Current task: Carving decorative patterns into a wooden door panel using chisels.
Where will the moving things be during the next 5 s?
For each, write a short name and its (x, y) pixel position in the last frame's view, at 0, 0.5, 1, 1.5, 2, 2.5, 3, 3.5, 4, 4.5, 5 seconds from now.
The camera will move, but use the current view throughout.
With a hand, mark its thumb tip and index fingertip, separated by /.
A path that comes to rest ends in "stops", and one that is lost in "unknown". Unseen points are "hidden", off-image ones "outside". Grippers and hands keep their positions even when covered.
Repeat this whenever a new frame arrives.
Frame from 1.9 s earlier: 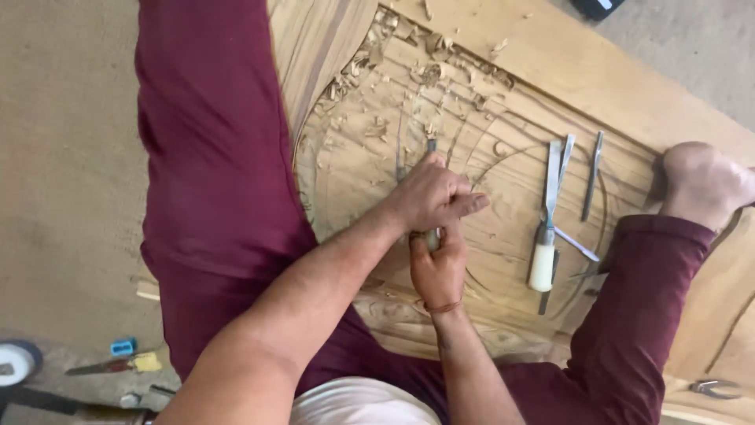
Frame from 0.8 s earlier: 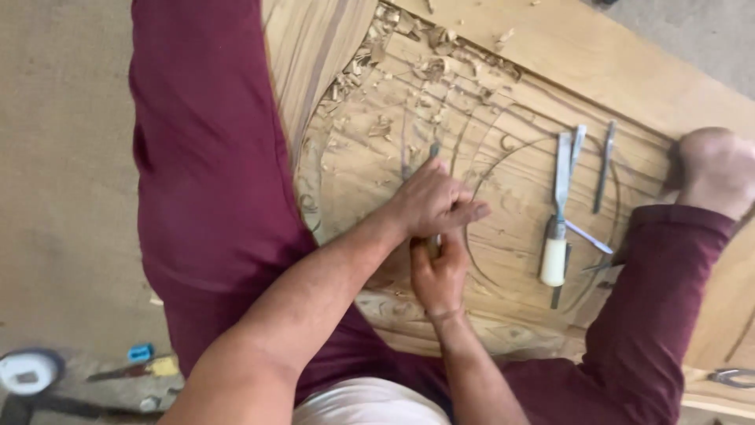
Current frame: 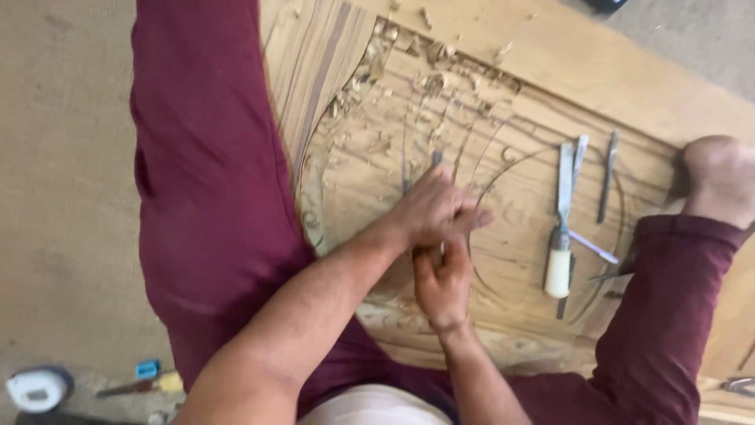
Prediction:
narrow chisel with wooden handle: (436, 210) (435, 208) (436, 211) (430, 209) (431, 209) (431, 196) (425, 205) (428, 198) (428, 194) (427, 189) (452, 219)
left hand: (488, 229)/(451, 228) (486, 229)/(444, 223) (490, 224)/(446, 222) (494, 217)/(453, 221) (488, 210)/(447, 216) (492, 197)/(451, 200) (483, 196)/(439, 207) (494, 183)/(456, 194) (499, 173)/(457, 182) (502, 170)/(454, 179) (489, 165)/(486, 124)
right hand: (424, 256)/(429, 235) (421, 253)/(427, 230) (421, 253)/(432, 227) (421, 247)/(433, 218) (423, 233)/(442, 200) (425, 217)/(438, 186) (420, 220)/(433, 192) (421, 213)/(438, 183) (425, 204)/(446, 170) (426, 201)/(448, 167) (460, 259)/(483, 216)

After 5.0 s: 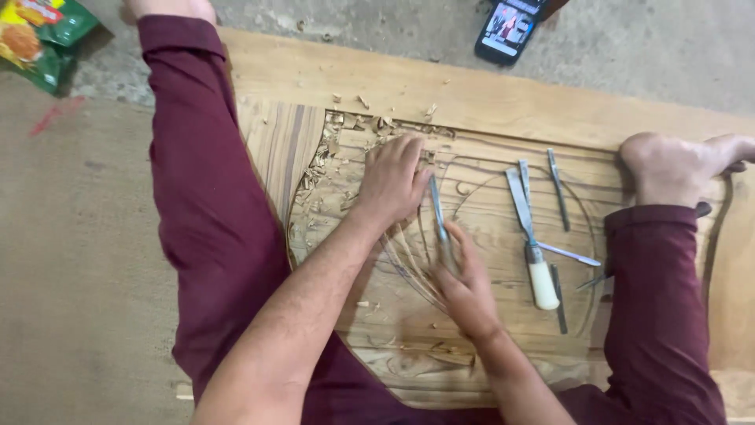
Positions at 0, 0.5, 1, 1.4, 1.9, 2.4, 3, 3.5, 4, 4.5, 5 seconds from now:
narrow chisel with wooden handle: (442, 231) (553, 231) (536, 216) stops
wide chisel with white handle: (531, 241) (531, 241) (531, 241) (531, 241) (523, 239) (473, 254) (430, 273) (435, 282) (450, 296) (443, 289) (424, 280)
left hand: (438, 176)/(426, 143) (455, 292)/(423, 237) (427, 273)/(426, 263) (429, 295)/(425, 270) (444, 268)/(397, 209) (430, 259)/(376, 204) (430, 303)/(418, 266) (463, 293)/(457, 263) (472, 318)/(466, 296) (470, 307)/(457, 288) (451, 301)/(429, 285)
right hand: (433, 265)/(445, 222) (570, 279)/(593, 249) (585, 273)/(603, 245) (583, 274)/(599, 249) (519, 290)/(535, 266) (486, 303)/(495, 263) (453, 311)/(449, 278) (473, 322)/(469, 304) (497, 339)/(490, 317) (478, 327)/(468, 307) (444, 314)/(440, 296)

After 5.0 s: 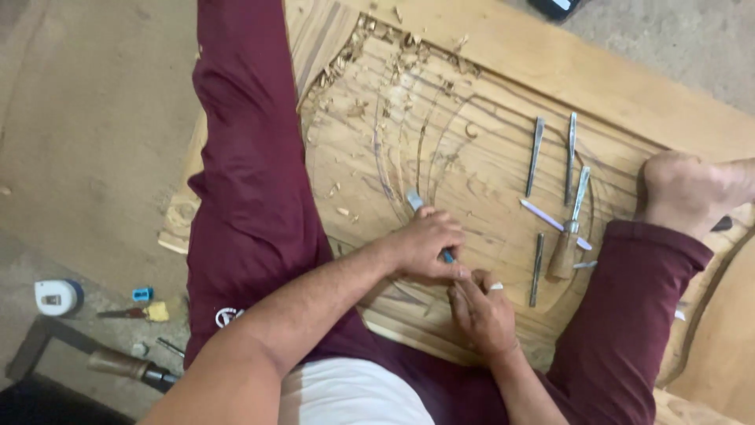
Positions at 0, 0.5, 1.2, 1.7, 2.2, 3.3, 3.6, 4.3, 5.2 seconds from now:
wide chisel with white handle: (445, 251) (446, 250) (449, 241) (453, 229) (447, 216) (442, 221) (438, 228) (442, 224) (447, 228)
left hand: (466, 276)/(448, 256) (467, 278)/(448, 253) (473, 267)/(451, 244) (476, 259)/(454, 235) (474, 243)/(450, 226) (471, 233)/(447, 220) (471, 242)/(444, 227) (474, 238)/(446, 226) (483, 220)/(460, 208)
right hand: (455, 287)/(457, 268) (454, 284)/(455, 270) (461, 277)/(458, 258) (464, 270)/(462, 255) (458, 259)/(458, 237) (447, 255)/(451, 238) (447, 263)/(451, 243) (451, 260)/(454, 243) (457, 259)/(459, 234)

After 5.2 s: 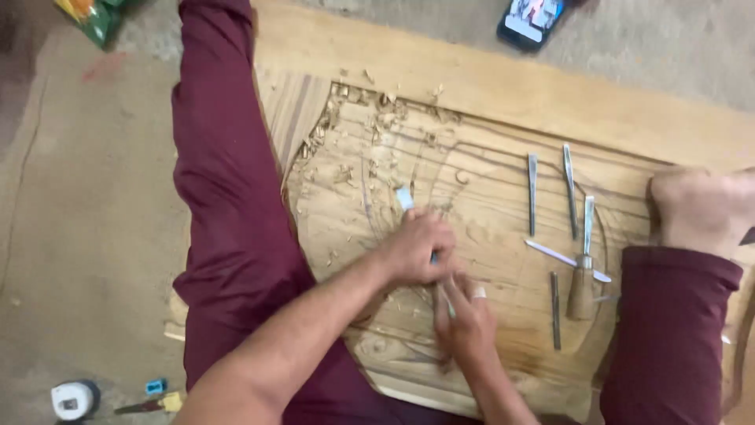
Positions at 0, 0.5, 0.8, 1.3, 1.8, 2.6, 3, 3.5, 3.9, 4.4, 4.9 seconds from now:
wide chisel with white handle: (434, 257) (431, 252) (426, 233) (437, 215) (439, 214) (434, 211) (442, 190) (435, 210) (447, 186) (444, 186) (432, 230)
left hand: (464, 248)/(440, 238) (460, 240)/(436, 228) (458, 223)/(436, 216) (469, 233)/(440, 218) (465, 236)/(449, 226) (478, 210)/(451, 215) (499, 171)/(471, 183) (496, 181)/(477, 189) (495, 178)/(479, 185) (493, 176)/(470, 187) (487, 216)/(455, 224)
right hand: (448, 288)/(446, 263) (441, 273)/(441, 241) (434, 277)/(435, 250) (438, 260)/(441, 241) (439, 259)/(439, 236) (435, 251)/(440, 231) (446, 249)/(451, 222) (441, 252)/(445, 224) (442, 238)/(449, 210) (436, 233)/(441, 206) (435, 270)/(441, 246)

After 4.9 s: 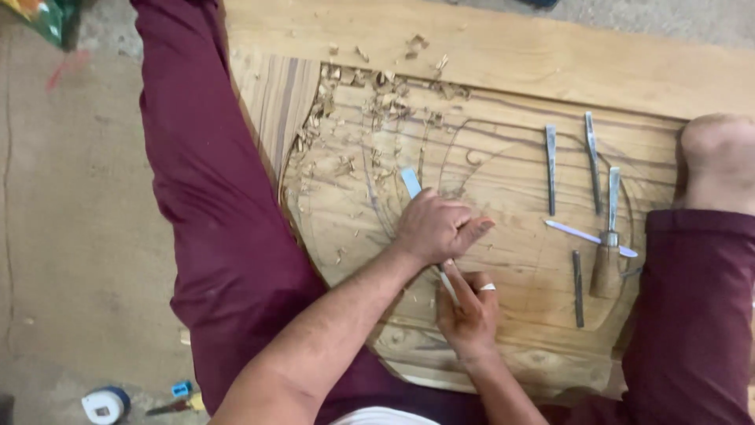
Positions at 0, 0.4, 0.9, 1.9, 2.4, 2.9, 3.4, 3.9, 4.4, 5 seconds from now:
wide chisel with white handle: (435, 246) (436, 244) (430, 249) (429, 244) (417, 253) (424, 244) (436, 236) (428, 228) (542, 275) (484, 145)
left hand: (493, 226)/(459, 235) (492, 225)/(463, 233) (493, 220)/(461, 230) (484, 228)/(450, 233) (478, 221)/(440, 226) (486, 226)/(446, 222) (492, 222)/(453, 221) (478, 204)/(453, 202) (458, 202)/(457, 159) (452, 163)/(446, 177)
right hand: (445, 286)/(448, 262) (448, 289)/(447, 264) (444, 284)/(444, 259) (440, 290)/(439, 265) (431, 288)/(429, 265) (437, 287)/(439, 263) (446, 280)/(444, 260) (451, 276)/(444, 260) (543, 322)/(553, 294) (625, 189)/(561, 160)

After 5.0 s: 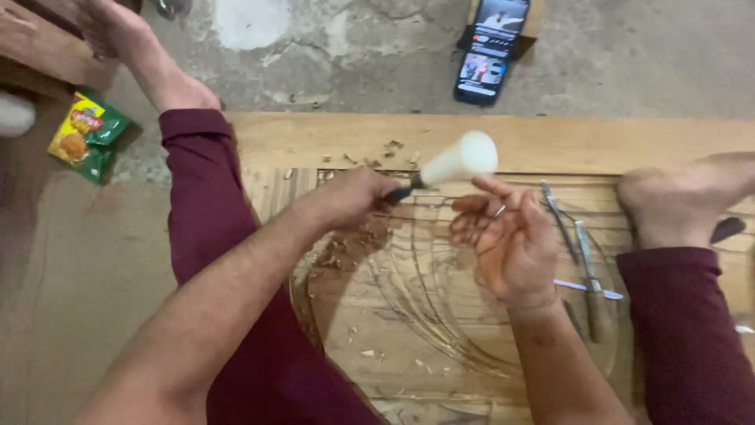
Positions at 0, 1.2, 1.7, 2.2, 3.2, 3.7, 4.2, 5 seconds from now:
wide chisel with white handle: (413, 185) (479, 177) (481, 195) (476, 195) (473, 175) (473, 183) stops
left hand: (390, 204)/(389, 217) (409, 199)/(420, 197) (406, 198)/(426, 202) (413, 192)/(419, 197) (413, 180)/(414, 188) (409, 182)/(420, 189) (406, 189)/(416, 195) (418, 190)/(418, 193)

